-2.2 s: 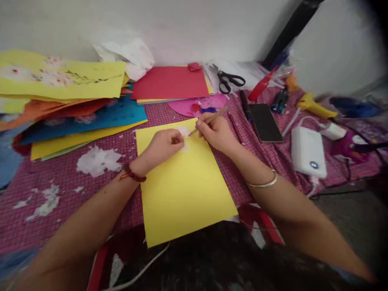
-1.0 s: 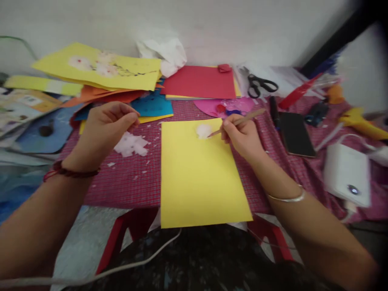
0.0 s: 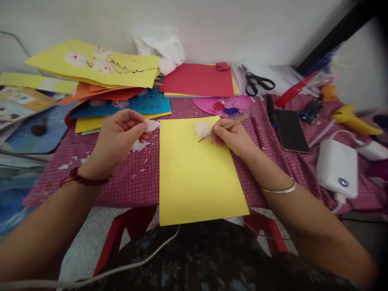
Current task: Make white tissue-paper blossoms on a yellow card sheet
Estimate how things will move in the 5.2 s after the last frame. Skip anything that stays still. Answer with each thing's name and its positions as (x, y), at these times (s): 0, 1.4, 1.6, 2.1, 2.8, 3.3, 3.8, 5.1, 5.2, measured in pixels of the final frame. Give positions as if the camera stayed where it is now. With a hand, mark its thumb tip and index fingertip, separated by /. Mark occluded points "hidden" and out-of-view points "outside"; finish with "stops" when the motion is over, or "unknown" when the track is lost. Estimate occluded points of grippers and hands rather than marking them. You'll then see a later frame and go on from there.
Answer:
wooden paintbrush: (224, 128) (210, 136) (211, 137) (225, 132) (233, 120) (240, 117) (231, 123) (238, 116) (239, 116)
small white tissue piece: (152, 125) (198, 126) hidden hidden hidden hidden hidden hidden hidden
small white tissue piece: hidden hidden hidden (139, 141) (202, 152) (207, 134) hidden hidden hidden
left hand: (152, 124)/(147, 125) (197, 120)/(195, 124) (170, 112)/(171, 113) (138, 144)/(143, 143) (200, 148)/(198, 151) (204, 133)/(202, 136) (198, 142)/(194, 123) (199, 138)/(204, 125) (200, 138)/(200, 116)
right hand: (210, 126)/(215, 134) (206, 138)/(206, 143) (206, 141)/(206, 144) (212, 131)/(212, 137) (221, 114)/(224, 124) (224, 112)/(228, 123) (214, 120)/(218, 127) (237, 106)/(234, 116) (237, 106)/(234, 116)

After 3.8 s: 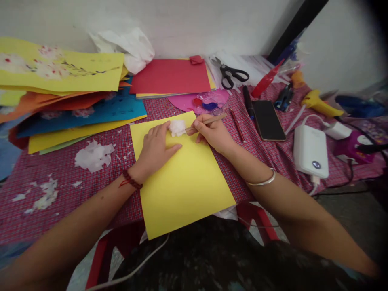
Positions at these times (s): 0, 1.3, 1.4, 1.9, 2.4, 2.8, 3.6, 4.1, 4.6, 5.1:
yellow card sheet: (179, 174) (179, 174) (179, 174) (179, 174) (174, 167) (190, 189) (178, 213) (168, 224) (165, 222) (164, 227)
wooden paintbrush: (206, 123) (213, 115) (214, 114) (219, 125) (233, 175) (312, 216) (284, 245) hidden hidden hidden
left hand: (178, 145)/(171, 126) (177, 142)/(181, 128) (178, 142)/(176, 118) (110, 161)/(107, 155) (154, 218)/(164, 222) (179, 243)/(184, 228) (166, 263)/(163, 249) outside/(137, 254) outside/(145, 248) outside/(146, 254)
right hand: (189, 122)/(195, 128) (211, 104)/(210, 115) (211, 104)/(210, 114) (216, 118)/(213, 127) (228, 169)/(222, 173) (308, 215)/(279, 203) (259, 231)/(251, 220) unknown

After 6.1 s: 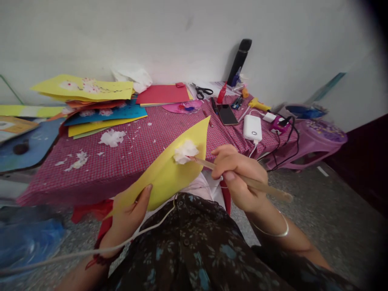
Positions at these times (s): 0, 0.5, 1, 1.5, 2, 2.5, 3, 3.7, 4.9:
yellow card sheet: (167, 170) (173, 171) (164, 169) (165, 159) (184, 158) (166, 163) stops
wooden paintbrush: (238, 178) (225, 179) (225, 164) (201, 129) (195, 119) (203, 130) (201, 150) (178, 108) (178, 113)
small white tissue piece: hidden hidden hidden hidden hidden (118, 134) (146, 133) (161, 120) (162, 121)
left hand: (150, 188)/(152, 184) (151, 191)/(155, 182) (155, 187)/(155, 183) (148, 155)/(147, 151) (145, 151)/(150, 156) (121, 138)/(121, 143) (143, 133)/(143, 136) (158, 120)/(157, 122) (161, 121)/(160, 123)
right hand: (224, 172)/(216, 182) (211, 172)/(203, 181) (214, 159)/(205, 168) (197, 128)/(194, 131) (190, 119)/(189, 121) (198, 131)/(197, 132) (194, 151)/(192, 154) (172, 108)/(171, 116) (174, 120)/(169, 120)

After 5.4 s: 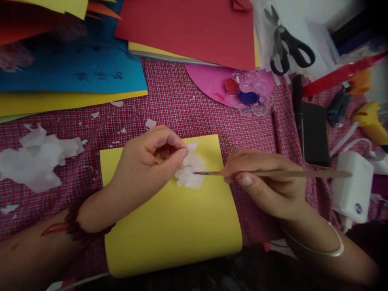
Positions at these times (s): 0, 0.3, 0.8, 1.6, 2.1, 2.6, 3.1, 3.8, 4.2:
wooden paintbrush: (272, 174) (266, 168) (278, 173) (268, 172) (255, 182) (296, 156) (274, 155) (281, 166) (274, 156)
small white tissue piece: (190, 150) (190, 150) (193, 161) (194, 165) hidden hidden hidden hidden hidden
left hand: (184, 151)/(182, 158) (185, 151)/(185, 159) (179, 172)/(185, 179) (191, 183)/(196, 184) (180, 143)/(177, 155) (177, 143)/(175, 154) (185, 157)/(182, 161) (178, 167)/(190, 162) (179, 153)/(176, 158)
right hand: (235, 180)/(224, 179) (234, 174)/(224, 173) (238, 177)/(229, 178) (227, 175)/(216, 176) (215, 181)/(203, 185) (239, 153)/(227, 170) (239, 155)/(226, 167) (235, 166)/(222, 176) (249, 153)/(234, 161)

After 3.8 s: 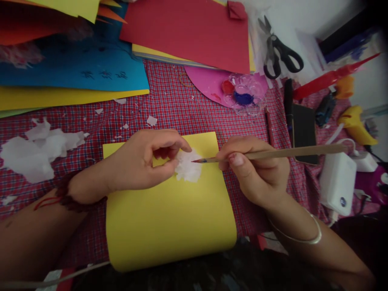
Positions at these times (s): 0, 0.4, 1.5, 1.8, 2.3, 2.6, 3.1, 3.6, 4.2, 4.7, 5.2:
wooden paintbrush: (268, 154) (263, 145) (269, 154) (253, 158) (259, 159) (255, 156) (253, 138) (249, 160) (246, 166) (254, 173) hidden
small white tissue piece: hidden hidden (163, 136) (161, 142) (165, 145) (165, 146) (167, 148) (169, 149) (182, 156) (189, 164) (190, 165)
left hand: (177, 160)/(189, 156) (179, 147)/(175, 152) (164, 136)/(160, 141) (162, 141)/(155, 138) (164, 143)/(158, 141) (167, 142)/(162, 145) (169, 141)/(168, 145) (172, 142)/(170, 147) (179, 150)/(175, 153) (185, 160)/(183, 166) (187, 158)/(185, 163)
right hand: (229, 156)/(218, 165) (241, 144)/(228, 151) (253, 150)/(238, 158) (235, 155)/(223, 165) (243, 154)/(228, 164) (237, 153)/(224, 160) (246, 130)/(235, 142) (232, 158)/(219, 169) (225, 169)/(215, 174) (228, 178)/(216, 183) unknown

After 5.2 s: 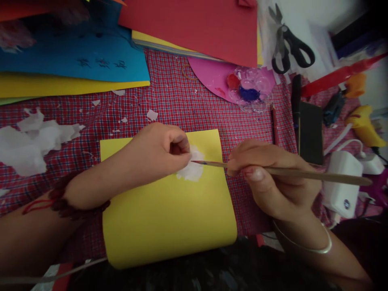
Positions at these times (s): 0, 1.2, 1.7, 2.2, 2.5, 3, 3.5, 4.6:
wooden paintbrush: hidden (263, 176) (268, 166) (276, 144) (276, 143) (269, 153) (244, 146) (222, 163)
left hand: (189, 154)/(187, 160) (195, 167)/(196, 158) (193, 159)/(191, 165) (187, 131)/(188, 142) (190, 133)/(186, 145) (192, 190)/(180, 190) (176, 184)/(195, 176) (171, 202)/(189, 185)

